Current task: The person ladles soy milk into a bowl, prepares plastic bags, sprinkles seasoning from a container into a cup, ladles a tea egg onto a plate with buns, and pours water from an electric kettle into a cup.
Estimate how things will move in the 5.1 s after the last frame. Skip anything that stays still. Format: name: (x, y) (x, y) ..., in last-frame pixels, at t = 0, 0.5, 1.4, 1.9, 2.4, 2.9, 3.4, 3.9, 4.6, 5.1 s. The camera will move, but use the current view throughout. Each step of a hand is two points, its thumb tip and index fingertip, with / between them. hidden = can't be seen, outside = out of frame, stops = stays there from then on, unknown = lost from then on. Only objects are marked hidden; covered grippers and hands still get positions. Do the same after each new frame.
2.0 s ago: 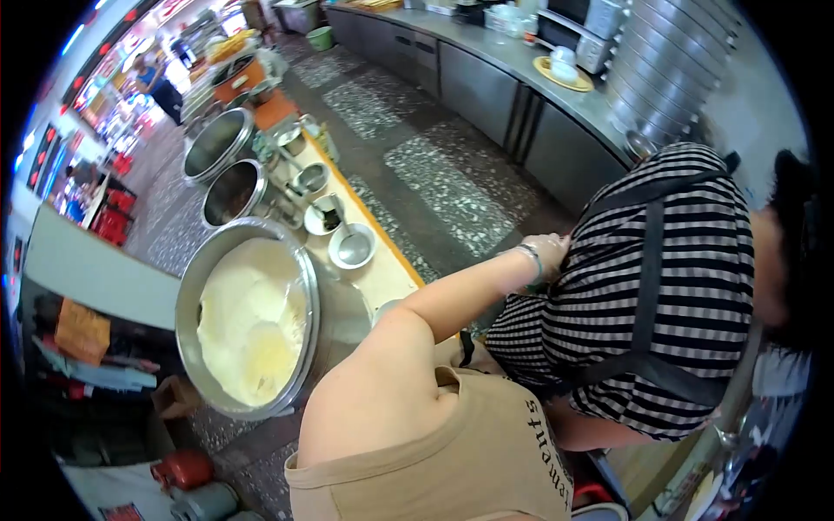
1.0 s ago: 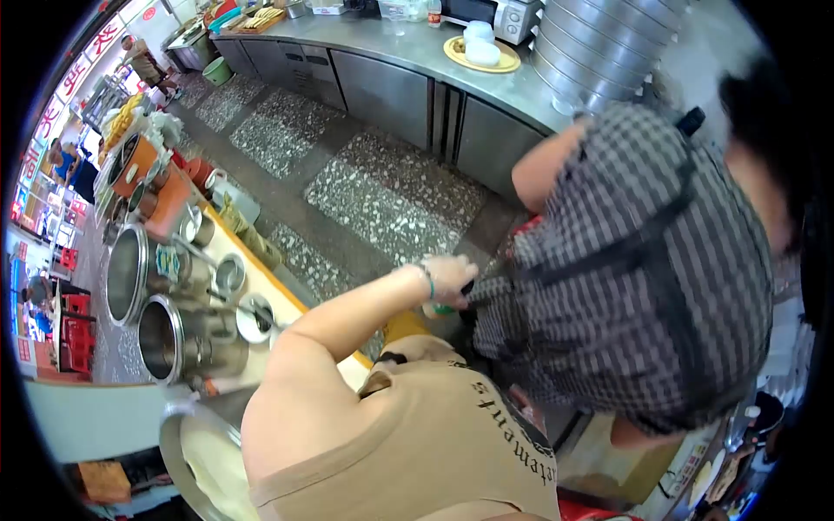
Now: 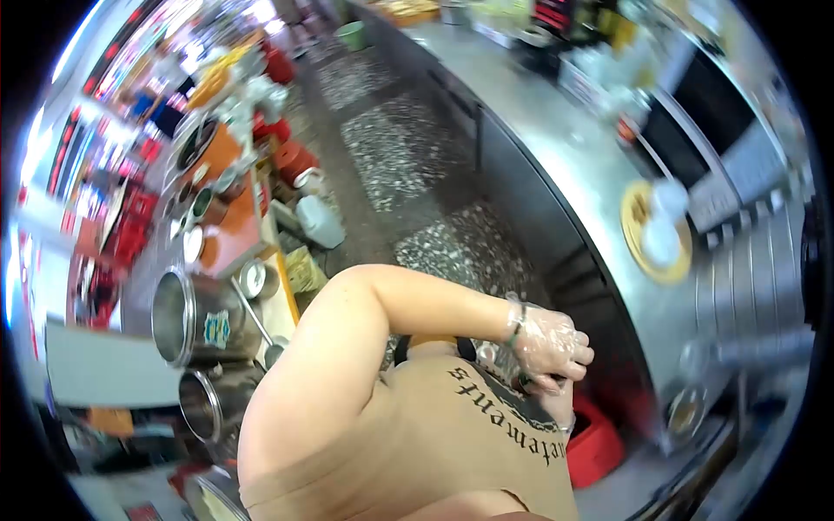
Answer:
clear seasoning jar with green label: (532, 379) (517, 146) (583, 109) (588, 100) (599, 111) stops
black jar lid: (508, 321) (516, 139) (578, 97) (585, 88) (574, 81) (562, 92) stops
left hand: (551, 389)/(569, 371) (512, 141)/(523, 116) (585, 102)/(573, 95) (590, 91)/(583, 88) (583, 71)/(578, 85) (571, 81)/(566, 96) (571, 86)/(565, 101) stops
right hand: (529, 379)/(543, 356) (502, 158)/(519, 135) (573, 115)/(585, 104) (578, 111)/(593, 101) (593, 116)/(608, 107) (599, 122)/(610, 111) stops

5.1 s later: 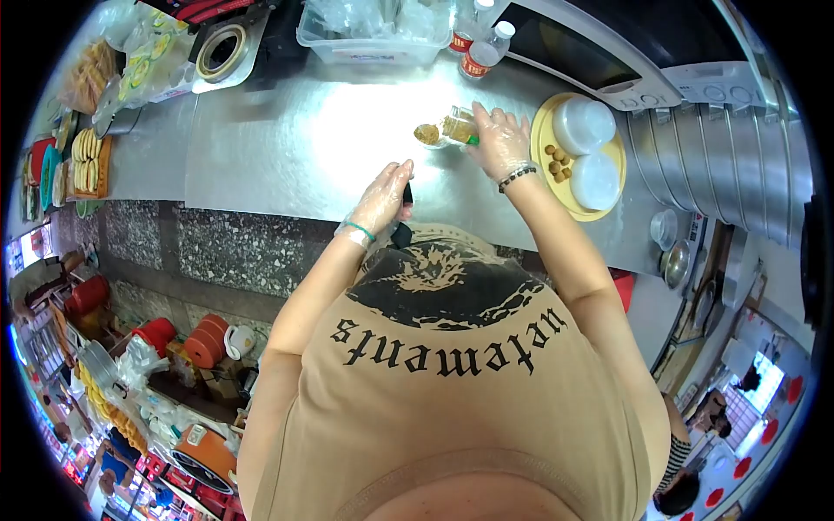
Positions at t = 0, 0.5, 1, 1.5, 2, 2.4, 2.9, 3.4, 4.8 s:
clear seasoning jar with green label: (461, 128) (471, 134) (457, 153) (517, 169) (599, 198) (597, 205) (624, 197) (746, 146) hidden
black jar lid: (407, 193) (404, 186) (411, 132) (514, 125) (610, 168) (621, 163) hidden hidden hidden
left hand: (407, 162)/(411, 182) (404, 154)/(408, 174) (428, 139)/(416, 133) (533, 141)/(503, 112) (612, 224)/(628, 162) (643, 231)/(678, 169) (744, 238)/(746, 194) unknown
right hand: (474, 149)/(477, 107) (464, 154)/(485, 115) (448, 174)/(468, 129) (496, 178)/(532, 131) (566, 218)/(586, 159) (589, 220)/(589, 122) (612, 158)/(612, 124) (677, 104)/(672, 76) (249, 401)/(190, 354)

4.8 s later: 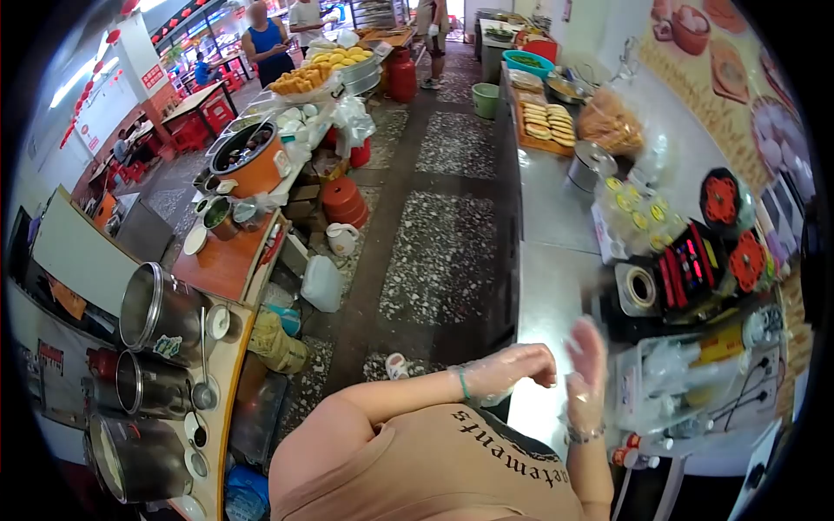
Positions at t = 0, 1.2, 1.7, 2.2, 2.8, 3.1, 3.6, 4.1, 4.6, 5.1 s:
left hand: (545, 359)/(549, 375) (241, 125)/(252, 112) (232, 118)/(247, 100) (224, 129)/(232, 113) (228, 128)/(231, 114) (226, 129)/(225, 120) (239, 121)/(225, 121) (223, 135)/(210, 134) (238, 124)/(228, 125) (316, 83)/(310, 77)
right hand: (571, 373)/(585, 329) (270, 136)/(258, 154) (264, 143)/(250, 153) (263, 143)/(247, 156) (257, 142)/(241, 151) (264, 144)/(247, 155) (256, 162)/(244, 171) (237, 175)/(228, 184) (283, 139)/(280, 145) (352, 88)/(350, 92)

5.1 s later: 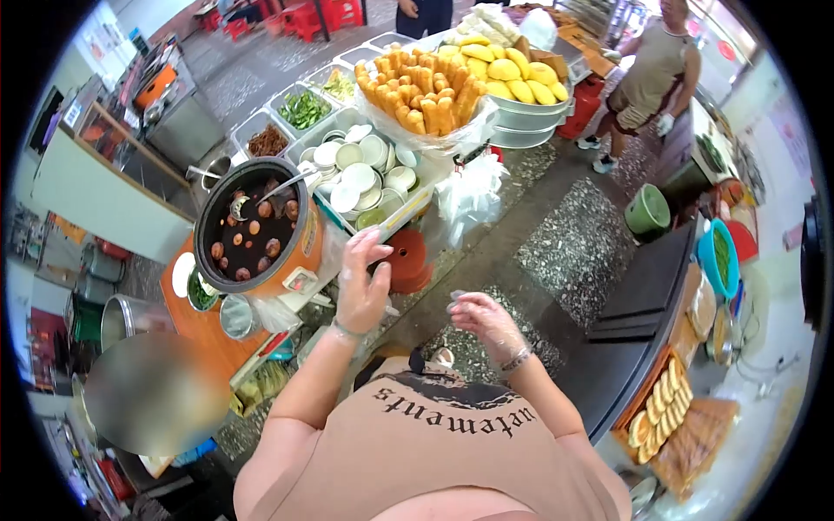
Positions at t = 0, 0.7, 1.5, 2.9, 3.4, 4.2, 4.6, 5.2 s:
metal ladle: (267, 195) (267, 195) (264, 197) (266, 191) (277, 191) (250, 202) (231, 216) (230, 222)
small white dish: hidden hidden (335, 188) (334, 187) (357, 205) (345, 210) (318, 240) (288, 268)
dark brown tea egg: hidden hidden hidden hidden hidden hidden (216, 217) (215, 246)
light brown tea egg: hidden hidden hidden (252, 218) (260, 217) (269, 227) stops
left hand: (381, 267)/(374, 233) (374, 188)/(368, 172) (371, 235)/(363, 232) (352, 197)/(341, 188) (346, 194)/(346, 194) (340, 215)/(337, 216) (313, 252)/(311, 258) (283, 279)/(281, 279)
right hand: (466, 306)/(458, 300) (443, 179)/(439, 183) (289, 179)/(285, 168) (286, 158)/(289, 161) (296, 153)/(301, 157) (285, 182)/(280, 182) (257, 202)/(254, 201) (243, 199)/(240, 202)

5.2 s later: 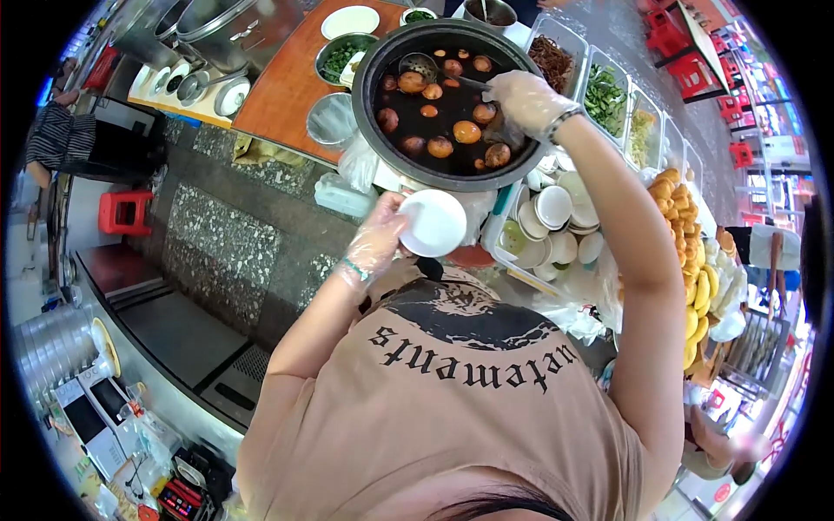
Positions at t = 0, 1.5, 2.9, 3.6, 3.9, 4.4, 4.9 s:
metal ladle: (451, 77) (486, 131) (478, 119) (478, 119) hidden hidden hidden
small white dish: (431, 223) (373, 164) (532, 214) (702, 398) (729, 376) (751, 316) (732, 267)
dark brown tea egg: (410, 82) (439, 113) (509, 209) (701, 396) (730, 376) (750, 315) (730, 265)
left hand: (413, 216)/(413, 209) (348, 169)/(357, 153) (527, 202)/(528, 190) (708, 389)/(705, 388) (732, 369)/(730, 367) (750, 316)/(748, 314) (730, 272)/(728, 264)
right hand: (497, 102)/(488, 95) (567, 176)/(561, 169) (570, 275)/(578, 269) (633, 453)/(639, 448) (654, 440)/(656, 434) (680, 423)/(679, 419) (696, 393)/(696, 389)

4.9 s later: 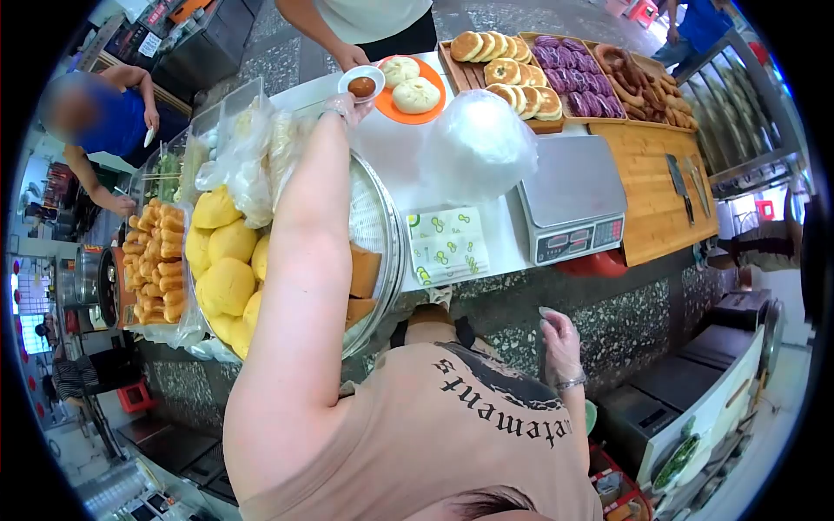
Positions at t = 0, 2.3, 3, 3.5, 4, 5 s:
left hand: (355, 96)/(357, 92) (236, 508)/(240, 514) (173, 483)/(175, 486) (129, 433)/(130, 434) (111, 394)/(112, 390) (129, 338)/(127, 331)
right hand: (546, 326)/(546, 315) outside (129, 469)/(136, 473) (134, 415)/(138, 415) (122, 383)/(126, 382) (204, 380)/(207, 381)

